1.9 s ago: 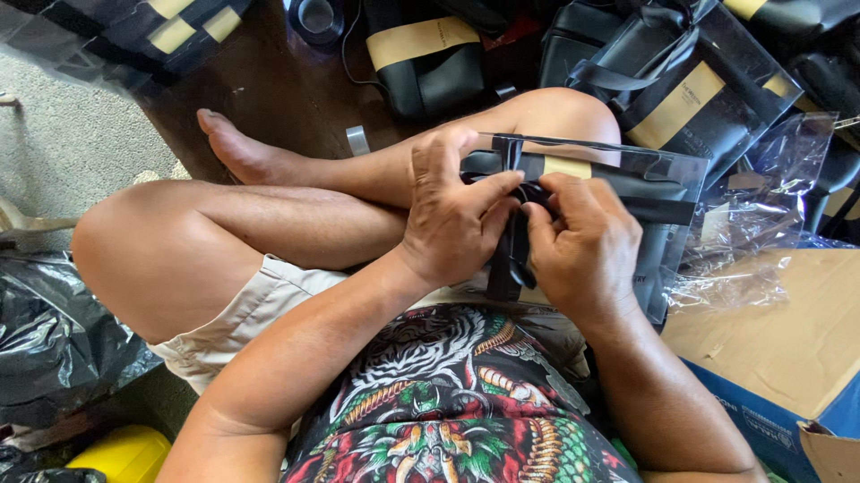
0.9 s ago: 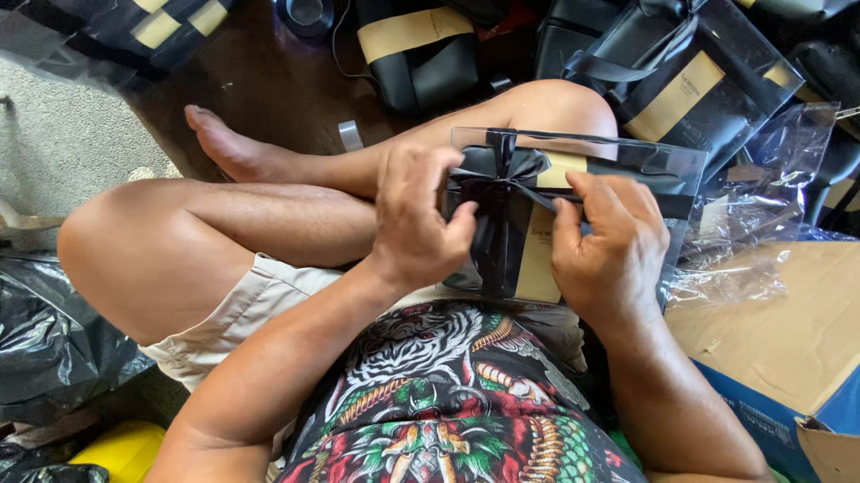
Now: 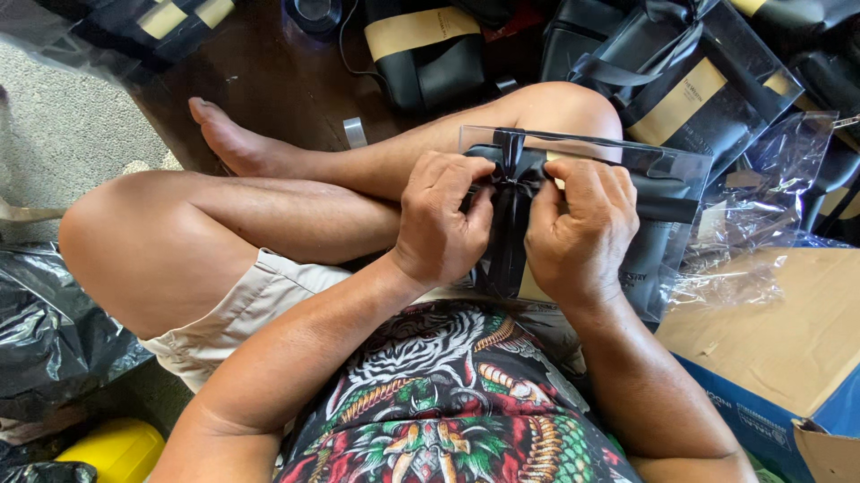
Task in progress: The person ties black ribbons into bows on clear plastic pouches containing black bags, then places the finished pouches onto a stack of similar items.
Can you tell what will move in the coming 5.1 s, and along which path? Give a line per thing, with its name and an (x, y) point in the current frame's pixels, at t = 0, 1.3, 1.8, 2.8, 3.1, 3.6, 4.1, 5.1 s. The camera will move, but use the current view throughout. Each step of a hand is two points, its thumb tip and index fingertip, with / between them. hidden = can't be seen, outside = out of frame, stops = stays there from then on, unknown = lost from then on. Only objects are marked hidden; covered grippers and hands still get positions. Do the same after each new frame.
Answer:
left hand: (489, 185)/(495, 167) (487, 175)/(492, 170) (486, 179)/(479, 185) (472, 177)/(463, 188) (469, 173)/(459, 185) (480, 171)/(473, 155) (476, 176)/(460, 184) (487, 186)/(482, 165)
right hand: (552, 179)/(545, 171) (551, 188)/(552, 187) (544, 195)/(558, 206) (560, 206)/(565, 223) (559, 204)/(570, 224) (560, 189)/(572, 210) (566, 193)/(571, 213) (534, 222)/(562, 218)

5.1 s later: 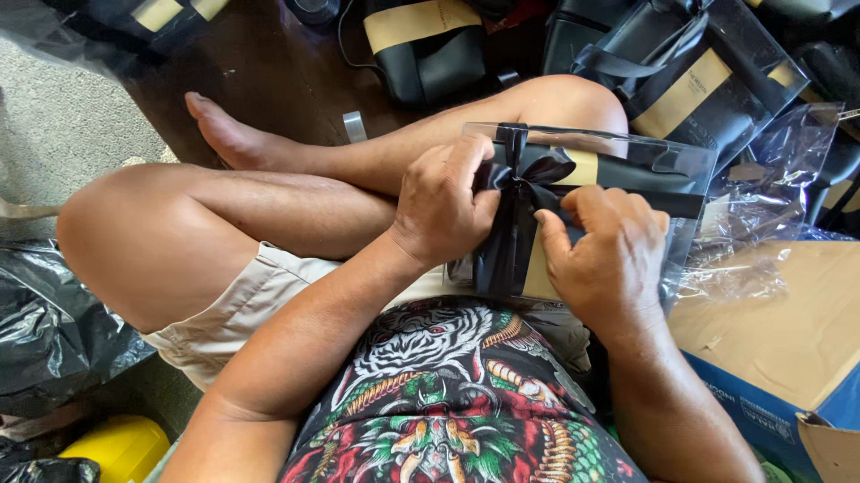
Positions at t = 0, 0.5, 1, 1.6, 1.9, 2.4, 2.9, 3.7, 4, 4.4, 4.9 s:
left hand: (492, 180)/(488, 158) (523, 184)/(519, 164) (519, 182)/(517, 179) (512, 177)/(518, 178) (512, 179)/(511, 176) (517, 181)/(517, 178) (517, 183)/(518, 178) (481, 193)/(479, 148) (481, 184)/(461, 175) (481, 167)/(477, 167) (496, 188)/(462, 154)
right hand: (540, 216)/(568, 213) (549, 214)/(555, 224) (558, 216)/(568, 227) (488, 258)/(499, 236) (484, 245)/(476, 255) (462, 239)/(464, 263) (439, 248)/(439, 256) (573, 176)/(560, 143) (560, 169)/(554, 164) (577, 183)/(573, 184) (563, 213)/(570, 202)

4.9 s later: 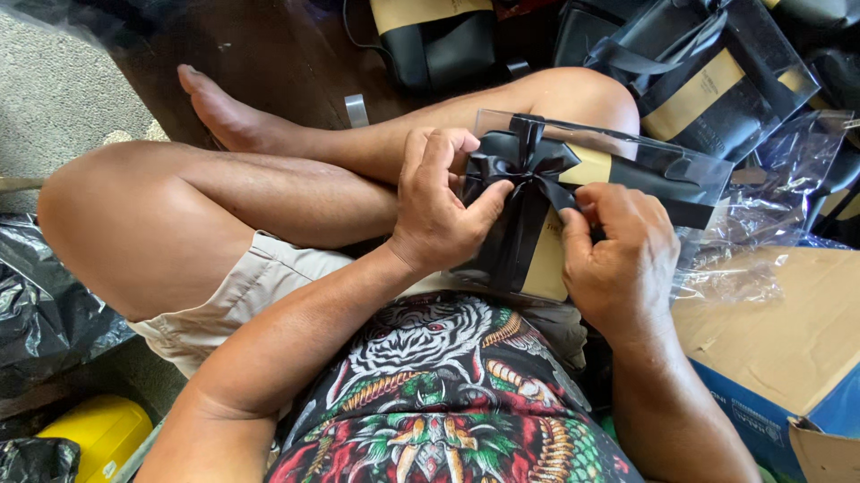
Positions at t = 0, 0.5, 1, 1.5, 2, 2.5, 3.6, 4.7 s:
clear plastic pouch with black bag and black ribbon: (583, 212) (582, 212) (583, 212) (584, 211) (582, 211) (580, 212) (578, 216) (550, 212)
left hand: (506, 185)/(473, 148) (499, 168)/(474, 162) (507, 177)/(479, 152) (488, 179)/(477, 150) (492, 159)/(492, 152) (493, 152)/(493, 148) (473, 184)/(459, 133) (459, 221)/(457, 204)
right hand: (572, 213)/(581, 203) (555, 222)/(547, 215) (555, 231)/(552, 212) (608, 193)/(613, 155) (589, 182)/(575, 178) (584, 198)/(590, 192) (685, 238)/(679, 210) (675, 255)/(646, 218)

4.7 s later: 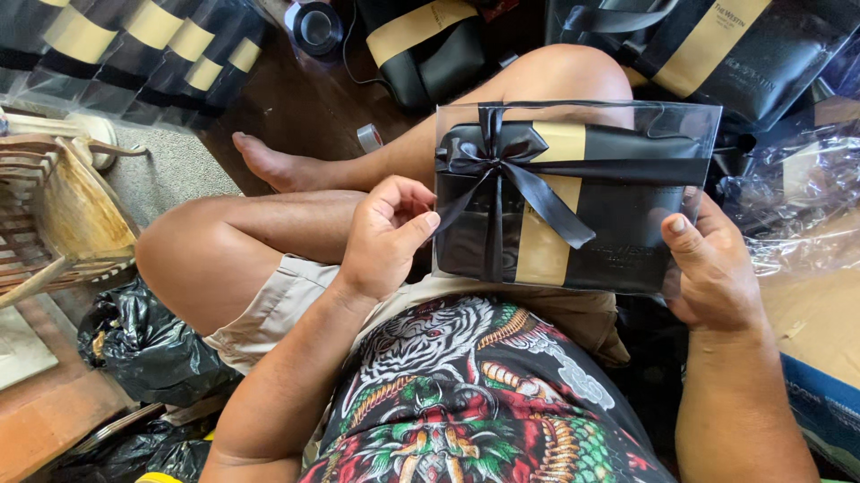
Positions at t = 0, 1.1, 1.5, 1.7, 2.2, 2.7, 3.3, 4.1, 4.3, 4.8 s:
clear plastic pouch with black bag and black ribbon: (571, 196) (386, 8) outside outside outside stops
clear plastic pouch with black bag and black ribbon: (719, 34) (719, 34) (719, 34) (719, 34) (719, 34) (719, 34) (719, 34) outside outside outside
left hand: (436, 218)/(430, 202) (105, 222)/(80, 156) outside outside outside (414, 115)/(417, 105) (406, 122)/(406, 121) (414, 130)/(410, 125) stops
right hand: (669, 217)/(648, 182) (471, 96)/(454, 4) outside outside outside unknown

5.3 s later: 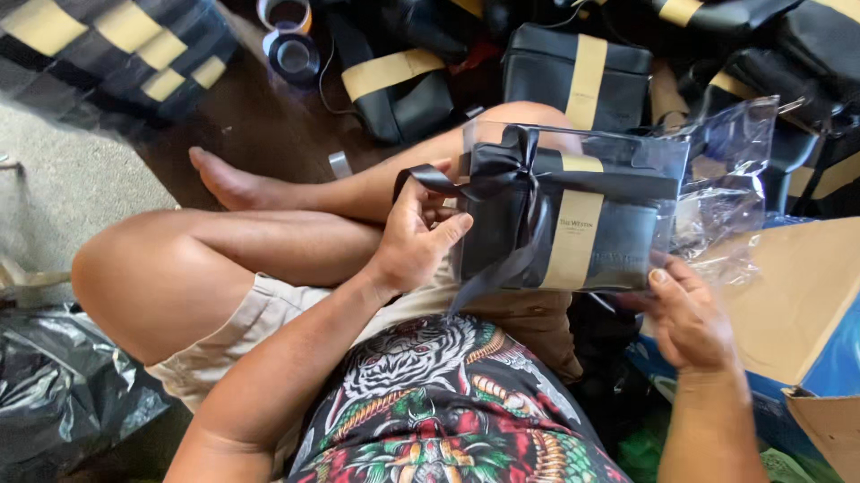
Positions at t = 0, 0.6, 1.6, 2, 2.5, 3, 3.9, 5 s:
clear plastic pouch with black bag and black ribbon: (570, 209) (595, 220) (635, 188) (647, 186) stops
left hand: (468, 215)/(450, 166) (507, 198)/(496, 185) (477, 219)/(479, 199) (493, 212)/(508, 167) (497, 177)/(509, 194) (513, 199)/(518, 199) (503, 201)/(502, 204) (503, 185)/(506, 193)
right hand: (657, 269)/(647, 246) (546, 212)/(550, 218) (571, 235)/(565, 224) (570, 237)/(566, 223) (570, 236)/(567, 227) (581, 212)/(567, 204) (578, 212)/(567, 202) (563, 215)/(556, 203)

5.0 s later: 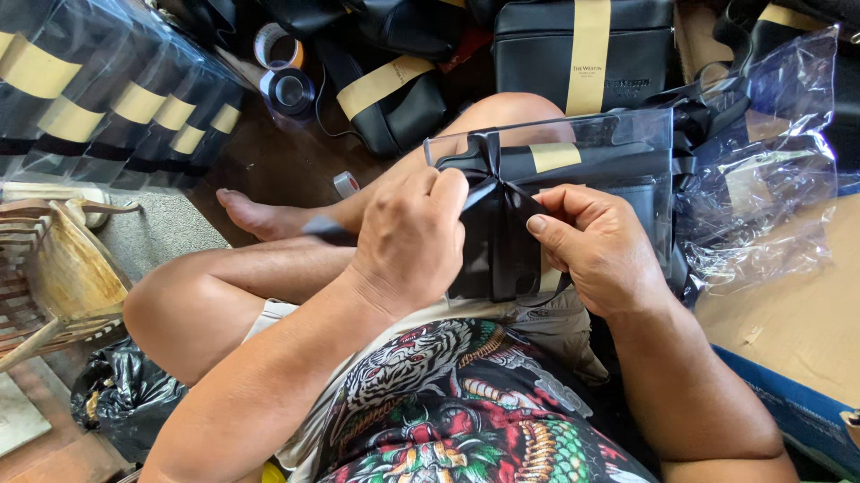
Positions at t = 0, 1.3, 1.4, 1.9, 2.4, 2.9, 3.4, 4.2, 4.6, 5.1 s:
clear plastic pouch with black bag and black ribbon: (551, 205) (549, 212) (551, 212) (548, 209) (544, 210) (541, 211) (543, 209) (540, 208) (540, 208) (532, 210)
left hand: (445, 201)/(446, 211) (519, 198)/(518, 195) (523, 198)/(522, 194) (512, 191)/(521, 177) (503, 195)/(528, 178) (512, 195)/(528, 173) (496, 173)/(492, 166) (492, 169)/(491, 167) (502, 182)/(492, 174) (483, 176)/(480, 181)
right hand: (528, 221)/(521, 208) (532, 222)/(528, 215) (540, 219)/(535, 215) (531, 215)/(526, 206) (515, 197)/(510, 188) (504, 189)/(502, 183) (508, 165)/(490, 164) (519, 178)/(507, 173) (500, 179)/(490, 192) (499, 171)/(490, 177)

